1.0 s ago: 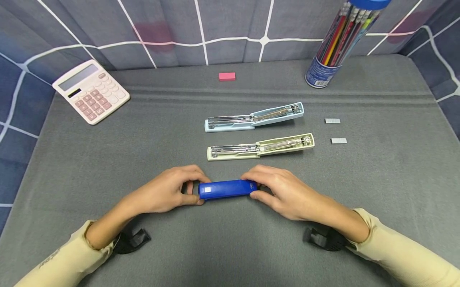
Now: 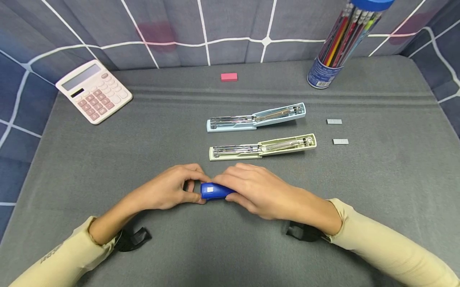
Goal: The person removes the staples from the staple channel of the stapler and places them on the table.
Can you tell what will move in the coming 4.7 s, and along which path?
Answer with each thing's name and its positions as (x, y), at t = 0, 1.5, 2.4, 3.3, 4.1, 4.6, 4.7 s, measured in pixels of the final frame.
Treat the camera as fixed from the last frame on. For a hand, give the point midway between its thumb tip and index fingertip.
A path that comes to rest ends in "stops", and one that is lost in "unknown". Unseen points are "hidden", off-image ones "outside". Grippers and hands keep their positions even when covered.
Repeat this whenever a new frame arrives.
dark blue stapler: (226, 191) (257, 186) (256, 188) (260, 186) stops
right hand: (216, 193) (288, 181) (254, 191) (223, 201) (221, 202) (213, 200) (210, 200)

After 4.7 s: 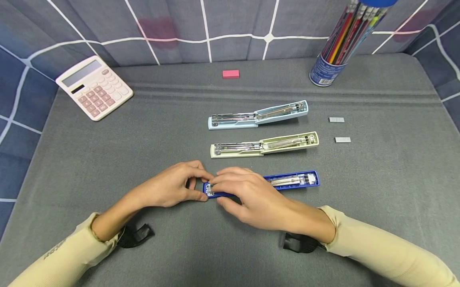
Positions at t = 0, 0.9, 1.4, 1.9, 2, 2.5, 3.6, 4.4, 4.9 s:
silver strip of staples: hidden hidden hidden hidden hidden hidden (240, 184) (268, 178) (294, 168)
right hand: (211, 198) (203, 192) (206, 190) (209, 194) (210, 193) (213, 193) (231, 186) (262, 182) (291, 172)

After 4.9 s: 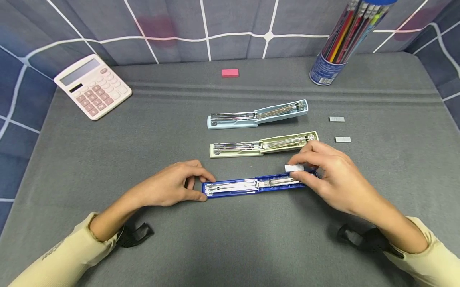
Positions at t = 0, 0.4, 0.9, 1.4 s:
silver strip of staples: (294, 168) (324, 161) (346, 161) hidden
right hand: (290, 172) (322, 166) (344, 163) unknown

